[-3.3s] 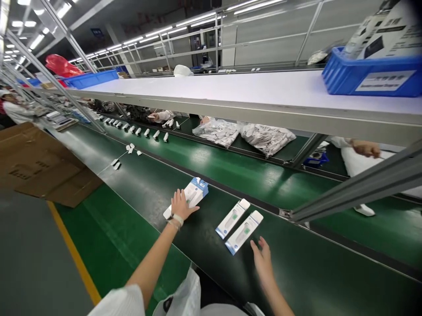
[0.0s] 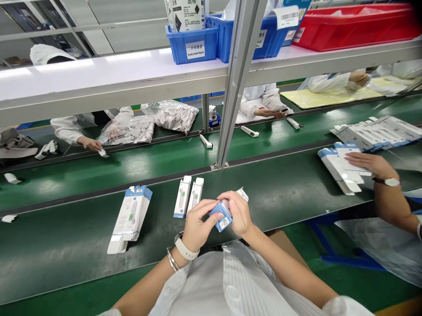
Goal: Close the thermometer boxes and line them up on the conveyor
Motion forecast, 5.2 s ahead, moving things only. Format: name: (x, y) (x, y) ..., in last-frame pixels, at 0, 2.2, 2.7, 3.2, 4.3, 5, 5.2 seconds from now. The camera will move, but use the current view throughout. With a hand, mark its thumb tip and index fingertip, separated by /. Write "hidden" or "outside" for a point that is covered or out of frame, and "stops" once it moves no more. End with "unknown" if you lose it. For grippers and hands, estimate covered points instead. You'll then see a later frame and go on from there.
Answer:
white and blue thermometer box: (228, 211) (177, 203) (173, 201) stops
white and blue thermometer box: hidden (131, 219) (128, 217) (164, 213) (190, 211) (222, 217) (241, 217)
left hand: (221, 214)/(223, 204) (182, 210)/(175, 211) (138, 216)/(121, 209) (171, 236)/(158, 199) (187, 208)/(192, 195) (212, 226)/(216, 218) (234, 223)/(235, 211)
right hand: (231, 201)/(219, 200) (192, 205)/(197, 195) (197, 199)/(206, 193) (160, 229)/(160, 198) (198, 204)/(192, 191) (224, 213)/(216, 191) (243, 213)/(233, 199)

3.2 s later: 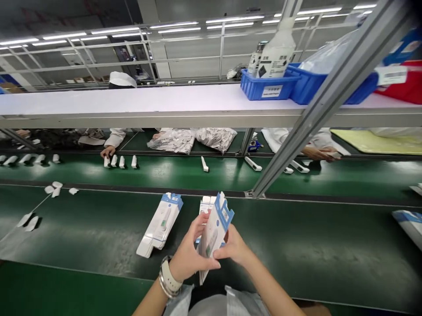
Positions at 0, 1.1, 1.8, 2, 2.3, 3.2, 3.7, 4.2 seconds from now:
white and blue thermometer box: (214, 233) (246, 241) (289, 264) (311, 273) (313, 268) (195, 219) stops
white and blue thermometer box: (160, 224) (160, 224) (160, 224) (160, 224) (160, 224) (160, 224) (163, 219) (195, 214)
left hand: (220, 262)/(207, 214) (243, 237)/(246, 223) (270, 269)/(280, 262) (300, 276)/(299, 260) (306, 269)/(303, 256) (193, 230)/(188, 232) (172, 226)/(156, 214) (198, 245)/(180, 211)
right hand: (213, 250)/(208, 215) (259, 237)/(248, 218) (294, 260)/(281, 229) (317, 268)/(299, 245) (324, 258)/(303, 249) (237, 226)/(240, 221) (233, 223)/(239, 220) (191, 230)/(200, 207)

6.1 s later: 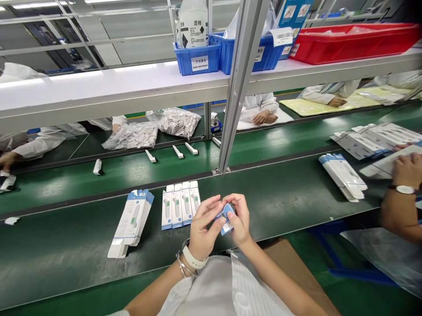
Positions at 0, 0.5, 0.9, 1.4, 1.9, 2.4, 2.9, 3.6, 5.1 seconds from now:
white and blue thermometer box: (196, 199) (196, 199) (196, 199) (196, 199) (196, 202) (187, 198) stops
white and blue thermometer box: (226, 218) (230, 212) (224, 210) (151, 208) (158, 210) stops
white and blue thermometer box: (131, 222) (131, 222) (131, 222) (131, 222) (131, 222) (131, 217) (117, 211) (183, 202) (178, 226)
left hand: (221, 220)/(224, 206) (227, 218)/(225, 205) (220, 212)/(218, 202) (151, 231)/(140, 228) (157, 227)/(153, 223) (138, 220)/(118, 213) (136, 216)/(118, 206) (191, 215)/(190, 203) (202, 222)/(196, 205)
right hand: (229, 211)/(227, 201) (234, 206)/(224, 198) (228, 198)/(219, 202) (208, 185)/(207, 181) (199, 206)/(206, 201) (214, 199)/(220, 197) (188, 204)/(190, 198) (192, 203)/(192, 190) (207, 209)/(197, 210)

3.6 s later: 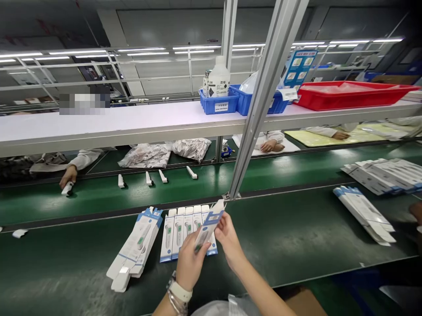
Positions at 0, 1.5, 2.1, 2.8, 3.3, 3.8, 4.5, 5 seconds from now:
white and blue thermometer box: (208, 226) (232, 248) (247, 245) (244, 225) (216, 222) (205, 219) stops
white and blue thermometer box: (136, 247) (136, 247) (136, 247) (136, 247) (136, 247) (139, 238) (194, 236) (218, 240)
left hand: (209, 243)/(207, 229) (224, 252)/(217, 232) (229, 250)/(228, 245) (238, 250)/(229, 241) (190, 257)/(190, 259) (149, 239)/(135, 229) (197, 251)/(196, 241) (205, 257)/(200, 227)
right hand: (214, 229)/(212, 215) (230, 236)/(219, 237) (232, 228)/(225, 239) (246, 222)/(241, 215) (218, 231)/(221, 222) (224, 227)/(229, 220) (199, 231)/(197, 224) (216, 240)/(211, 229)

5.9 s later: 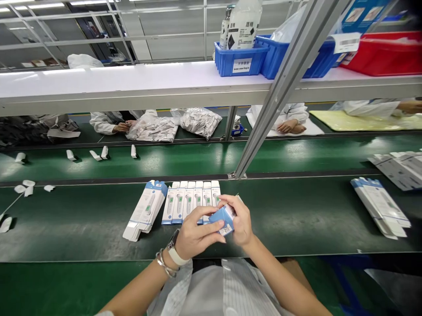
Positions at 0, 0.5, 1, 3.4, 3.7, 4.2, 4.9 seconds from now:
white and blue thermometer box: (223, 219) (231, 217) (237, 215) hidden hidden (221, 195) (221, 195)
white and blue thermometer box: (145, 210) (145, 210) (145, 210) (216, 215) (230, 215) (236, 209) (238, 231)
left hand: (222, 234)/(225, 225) (227, 219)/(228, 210) (232, 226)/(226, 217) unknown
right hand: (233, 217)/(218, 200) (238, 208)/(223, 203) (244, 207)/(243, 198) (202, 247)/(213, 202) (229, 207)/(226, 197) (232, 206)/(234, 197) (239, 224)/(248, 198)

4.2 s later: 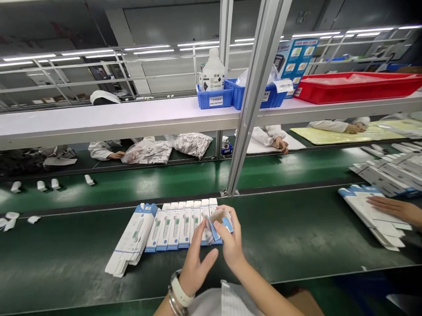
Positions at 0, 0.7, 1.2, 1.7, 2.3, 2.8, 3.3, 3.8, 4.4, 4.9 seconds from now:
white and blue thermometer box: (220, 225) (219, 245) (224, 248) (223, 242) (213, 240) (158, 214) stops
white and blue thermometer box: (133, 238) (133, 238) (133, 238) (133, 238) (133, 238) (131, 233) (123, 226) (169, 232) (181, 232) (184, 230)
left hand: (213, 247)/(205, 220) (216, 241)/(220, 226) (217, 258)/(221, 233) (220, 240)/(219, 227) (206, 258)/(198, 231) (143, 242)/(132, 239) (134, 239)/(125, 228) (172, 247)/(173, 234) (179, 238)/(186, 221) (190, 238)/(191, 223)
right hand: (215, 222)/(217, 212) (221, 239)/(229, 212) (236, 235)/(237, 208) (235, 227)/(236, 205) (203, 225)/(202, 207) (205, 229)/(209, 215) (181, 237)/(188, 221) (174, 224)/(176, 219) (188, 228)/(188, 219) (196, 232)/(205, 210)

